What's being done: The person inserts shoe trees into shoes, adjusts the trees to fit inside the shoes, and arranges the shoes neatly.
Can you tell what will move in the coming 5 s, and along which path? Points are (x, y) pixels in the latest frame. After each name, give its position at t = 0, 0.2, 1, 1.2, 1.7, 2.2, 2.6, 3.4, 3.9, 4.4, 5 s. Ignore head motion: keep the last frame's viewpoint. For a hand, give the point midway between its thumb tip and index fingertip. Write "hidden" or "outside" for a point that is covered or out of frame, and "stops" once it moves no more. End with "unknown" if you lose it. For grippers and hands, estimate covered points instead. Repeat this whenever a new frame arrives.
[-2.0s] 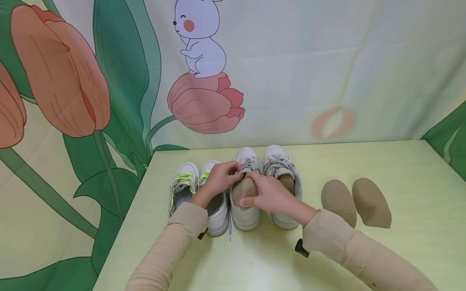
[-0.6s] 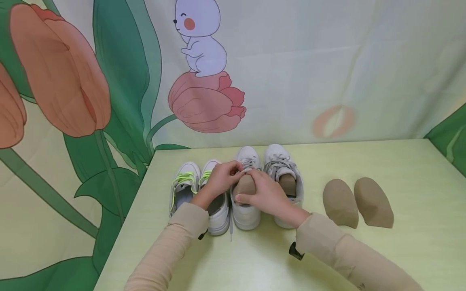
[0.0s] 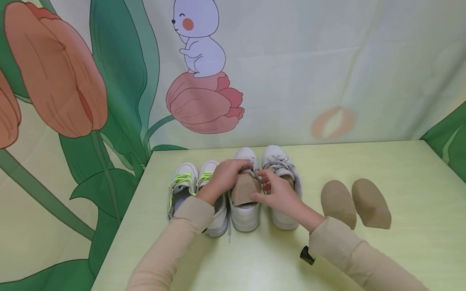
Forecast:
left hand: (243, 167) (244, 168) (234, 171) stops
right hand: (247, 179) (246, 180) (242, 179) (238, 177) (231, 179) stops

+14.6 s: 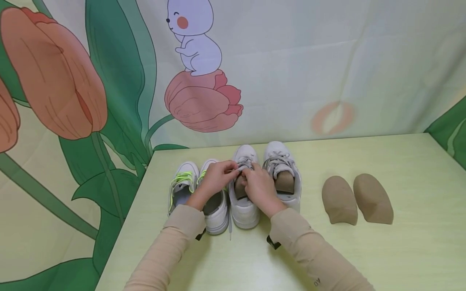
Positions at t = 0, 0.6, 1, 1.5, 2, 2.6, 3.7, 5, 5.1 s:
left hand: (233, 168) (232, 170) (232, 171) (233, 172) (234, 174) (230, 176) (211, 178) (208, 181) (207, 181)
right hand: (237, 175) (239, 178) (239, 176) (242, 177) (263, 171) (290, 170) (316, 177) (342, 183) (343, 184)

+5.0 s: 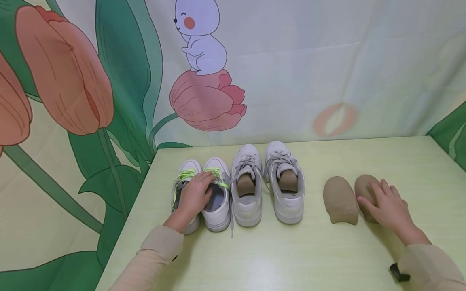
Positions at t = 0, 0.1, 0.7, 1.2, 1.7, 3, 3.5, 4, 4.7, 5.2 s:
brown cardboard shoe tree: (373, 198) (373, 198) (371, 198) (372, 197) (373, 196) (368, 188) (365, 186) (363, 185) (358, 183) (356, 181)
left hand: (211, 179) (210, 179) (206, 179) (204, 179) (201, 180) (203, 181) (205, 184) (204, 186) (205, 189) (204, 182)
right hand: (344, 184) (344, 185) (344, 190) (344, 190) (347, 188) (343, 181) (341, 180) (339, 180) (336, 178) (334, 177)

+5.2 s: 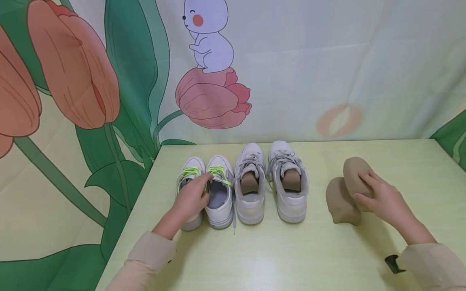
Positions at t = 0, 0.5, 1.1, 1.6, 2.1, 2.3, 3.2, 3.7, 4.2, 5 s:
brown cardboard shoe tree: (360, 182) (354, 179) (344, 177) (334, 175) (320, 177) (313, 179) (285, 186) (261, 196) (244, 206) (221, 206)
left hand: (208, 180) (215, 174) (216, 176) (216, 176) (217, 174) (217, 173) (217, 172) (217, 172) (215, 173) (212, 173)
right hand: (337, 177) (333, 176) (328, 177) (319, 178) (308, 181) (302, 183) (277, 188) (257, 197) (242, 205) (221, 207)

